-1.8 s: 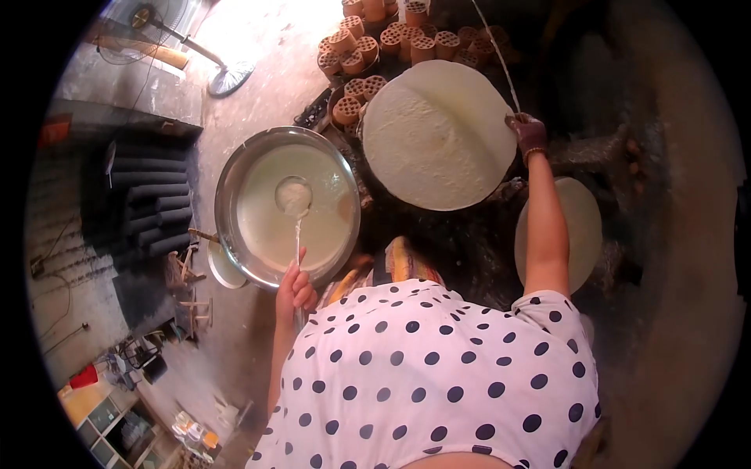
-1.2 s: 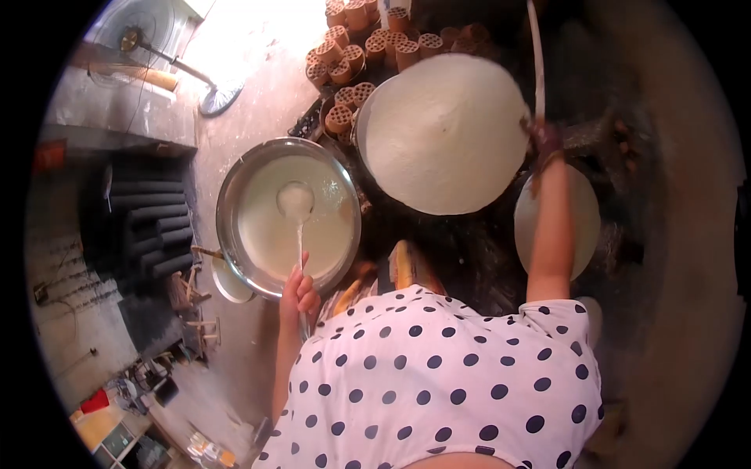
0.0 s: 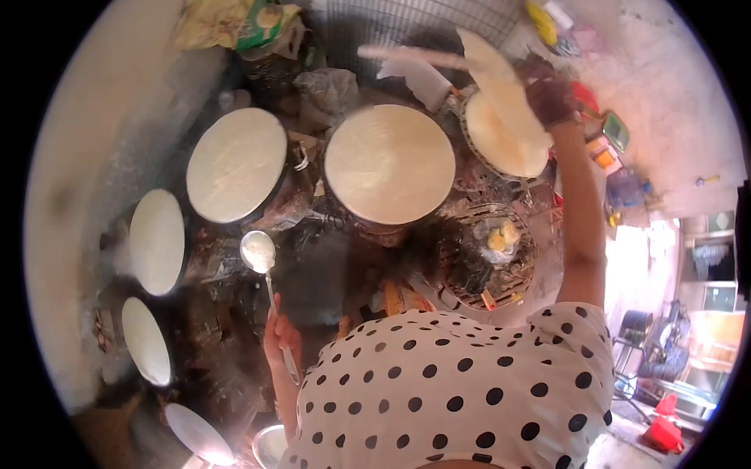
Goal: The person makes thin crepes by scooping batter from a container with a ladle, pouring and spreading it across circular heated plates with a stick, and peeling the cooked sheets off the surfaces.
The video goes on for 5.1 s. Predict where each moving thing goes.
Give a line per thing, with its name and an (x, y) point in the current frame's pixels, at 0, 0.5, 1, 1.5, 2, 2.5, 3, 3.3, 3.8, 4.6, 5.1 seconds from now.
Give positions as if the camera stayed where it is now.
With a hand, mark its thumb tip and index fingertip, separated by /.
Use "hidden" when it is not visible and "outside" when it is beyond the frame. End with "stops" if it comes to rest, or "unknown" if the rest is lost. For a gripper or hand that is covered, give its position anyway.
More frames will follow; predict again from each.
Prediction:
metal ladle: (268, 279) (305, 248) (286, 348) (320, 457) (315, 439) outside outside outside (172, 449) (179, 457) outside
long flat spreading stick: (440, 59) (479, 132) (299, 227) (282, 433) (299, 429) outside outside (243, 463) (152, 410) (168, 409) (166, 402)
thin round crepe: (502, 89) (517, 121) (472, 154) hidden hidden hidden hidden hidden hidden hidden hidden
left hand: (272, 316)/(276, 297) (308, 287)/(315, 269) (300, 381)/(296, 363) (330, 454)/(325, 451) (324, 438)/(323, 435) outside outside outside (181, 451)/(177, 448) (189, 452)/(189, 456) outside
right hand: (529, 79)/(530, 69) (513, 163)/(512, 161) (348, 249)/(344, 244) (282, 416)/(277, 420) (294, 417)/(290, 421) outside (272, 459)/outside (241, 444)/(233, 454) (158, 387)/(149, 392) (182, 403)/(178, 396) (177, 398)/(175, 393)

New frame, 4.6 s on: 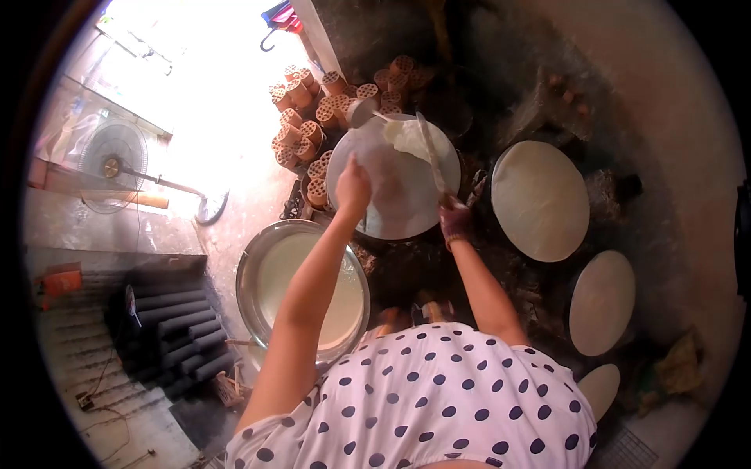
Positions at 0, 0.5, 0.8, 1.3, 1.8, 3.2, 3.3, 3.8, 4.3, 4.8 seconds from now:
metal ladle: (357, 131) (277, 253) (289, 323) (297, 348) (302, 346) (318, 349) (320, 348) (324, 345) (316, 342) (298, 361)
long flat spreading stick: (433, 161) (444, 168) (403, 151) (393, 155) (381, 160) (382, 167) (379, 184) (402, 172) (427, 199) (365, 227)
left hand: (362, 168)/(354, 153) (295, 285)/(289, 270) (295, 329)/(300, 330) (306, 348)/(304, 352) (309, 347)/(306, 352) (323, 350)/(323, 353) (325, 350)/(326, 352) (332, 352)/(334, 350) (322, 347)/(325, 348) (304, 371)/(307, 366)
right hand: (436, 205)/(444, 197) (444, 202)/(449, 196) (427, 183)/(429, 181) (417, 180)/(417, 174) (414, 186)/(415, 176) (421, 175)/(417, 162) (421, 190)/(413, 177) (429, 177)/(423, 167) (437, 233)/(436, 223) (363, 249)/(364, 250)

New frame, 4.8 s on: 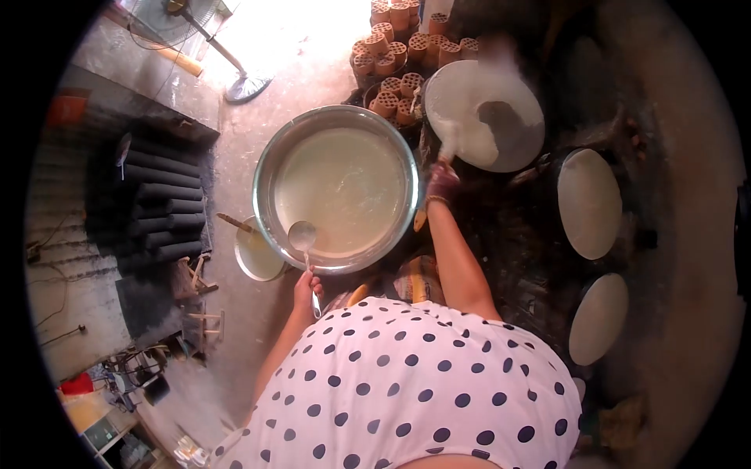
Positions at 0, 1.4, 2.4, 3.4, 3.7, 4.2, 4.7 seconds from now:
metal ladle: (306, 257) (376, 214) (390, 198) (451, 146) (471, 135) (436, 155) (501, 199)
long flat spreading stick: (449, 143) (523, 150) (502, 138) (514, 160) (494, 150) (511, 152) (511, 225)
left hand: (309, 270)/(313, 266) (377, 231)/(379, 225) (391, 225)/(392, 212) (445, 170)/(449, 168) (474, 152)/(475, 154) (429, 171)/(438, 166) (468, 232)/(480, 223)
right hand: (438, 163)/(436, 164) (533, 196)/(529, 202) (506, 164)/(505, 159) (529, 192)/(529, 181) (495, 191)/(494, 187) (502, 188)/(505, 175) (510, 269)/(520, 258)

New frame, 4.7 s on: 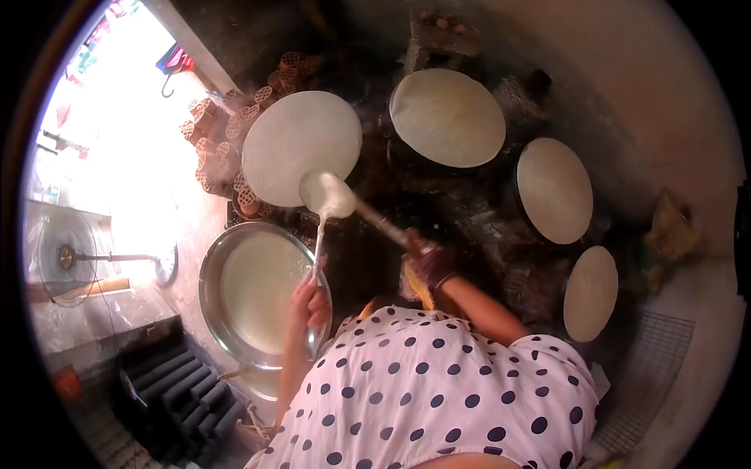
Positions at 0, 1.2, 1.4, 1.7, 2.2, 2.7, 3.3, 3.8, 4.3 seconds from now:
metal ladle: (322, 229) (357, 153) (348, 148) (332, 132) (431, 193) (523, 341) (534, 388) (428, 389) (289, 346)
long flat spreading stick: (375, 218) (423, 52) (428, 57) (456, 28) (630, 245) (589, 371) (545, 439) (527, 342) (391, 323)
thin round crepe: (447, 117) (447, 115) (462, 92) (463, 104) (580, 203) (568, 468) (544, 461) (560, 446) (560, 446)
left hand: (317, 279)/(325, 260) (360, 179)/(359, 173) (345, 176)/(350, 167) (341, 171)/(336, 161) (410, 216)/(420, 209) (503, 347)/(509, 348) (517, 399)/(521, 396) (407, 414)/(420, 399) (291, 357)/(293, 351)
right hand: (408, 250)/(411, 233) (465, 68)/(466, 64) (479, 56)/(480, 53) (498, 55)/(503, 49) (597, 257)/(592, 258) outside (517, 462)/(518, 460) (510, 381)/(512, 376) (418, 368)/(417, 364)

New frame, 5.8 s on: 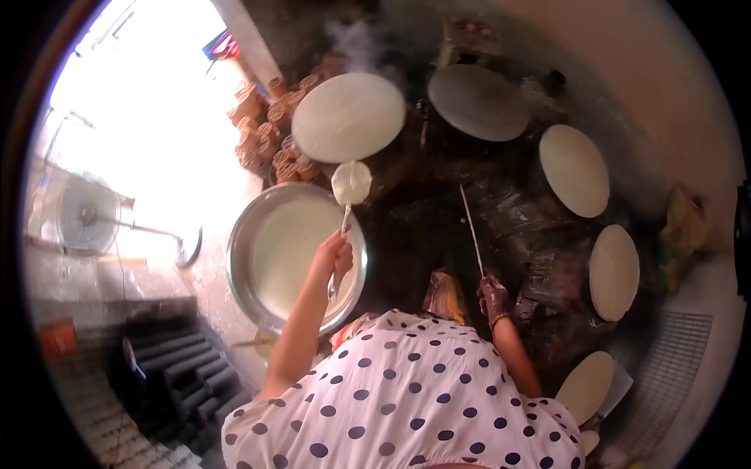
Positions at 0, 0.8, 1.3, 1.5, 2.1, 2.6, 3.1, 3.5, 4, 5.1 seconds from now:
metal ladle: (346, 216) (526, 88) (503, 72) (466, 52) (438, 76) (443, 89) (442, 104) (444, 103) (446, 107) (443, 135)
long flat spreading stick: (473, 234) (541, 120) (525, 110) (525, 110) (511, 104) (511, 95) (499, 91) (505, 87) (489, 88) (487, 98)
left hand: (344, 236)/(350, 224) (525, 95)/(525, 101) (497, 85)/(492, 82) (460, 72)/(458, 63) (437, 96)/(435, 95) (446, 109)/(442, 106) (445, 126)/(443, 122) (449, 127)/(448, 121) (451, 129)/(450, 122) (453, 157)/(449, 152)
right hand: (485, 280)/(481, 287) (557, 154)/(559, 146) (524, 132)/(525, 139) (522, 128)/(522, 129) (511, 123)/(512, 124) (518, 116)/(518, 116) (513, 110)/(511, 116) (522, 102)/(517, 103) (513, 102)/(511, 108) (512, 101)/(506, 105)

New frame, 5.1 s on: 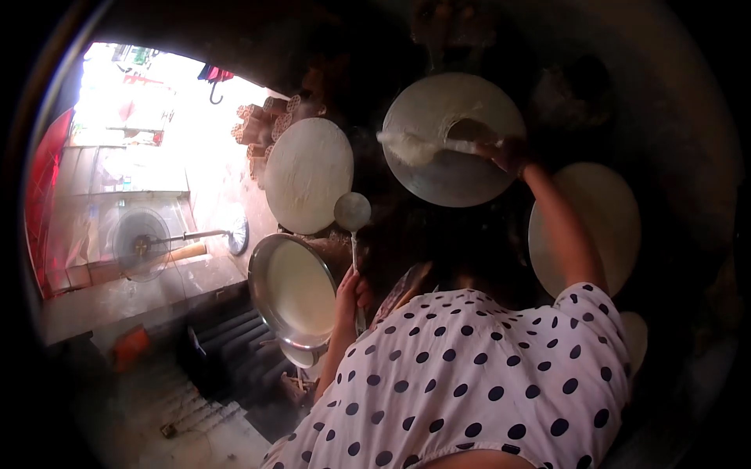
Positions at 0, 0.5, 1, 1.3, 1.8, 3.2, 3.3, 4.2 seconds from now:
metal ladle: (354, 240) (350, 249) (324, 272) (316, 284) (321, 280) (362, 242) (364, 245) (394, 206)
long flat spreading stick: (446, 144) (469, 164) (437, 171) (390, 179) (411, 195) (508, 175) (475, 162) (475, 170)
left hand: (357, 273)/(360, 259) (354, 280)/(357, 266) (326, 303)/(332, 289) (315, 312)/(321, 300) (319, 307)/(326, 295) (354, 278)/(363, 262) (355, 278)/(363, 262) (386, 228)/(395, 220)
right hand: (481, 147)/(483, 143) (516, 171)/(516, 162) (431, 209)/(430, 215) (388, 208)/(387, 212) (413, 225)/(411, 234) (500, 204)/(511, 196) (476, 195)/(485, 190) (494, 211)/(495, 203)

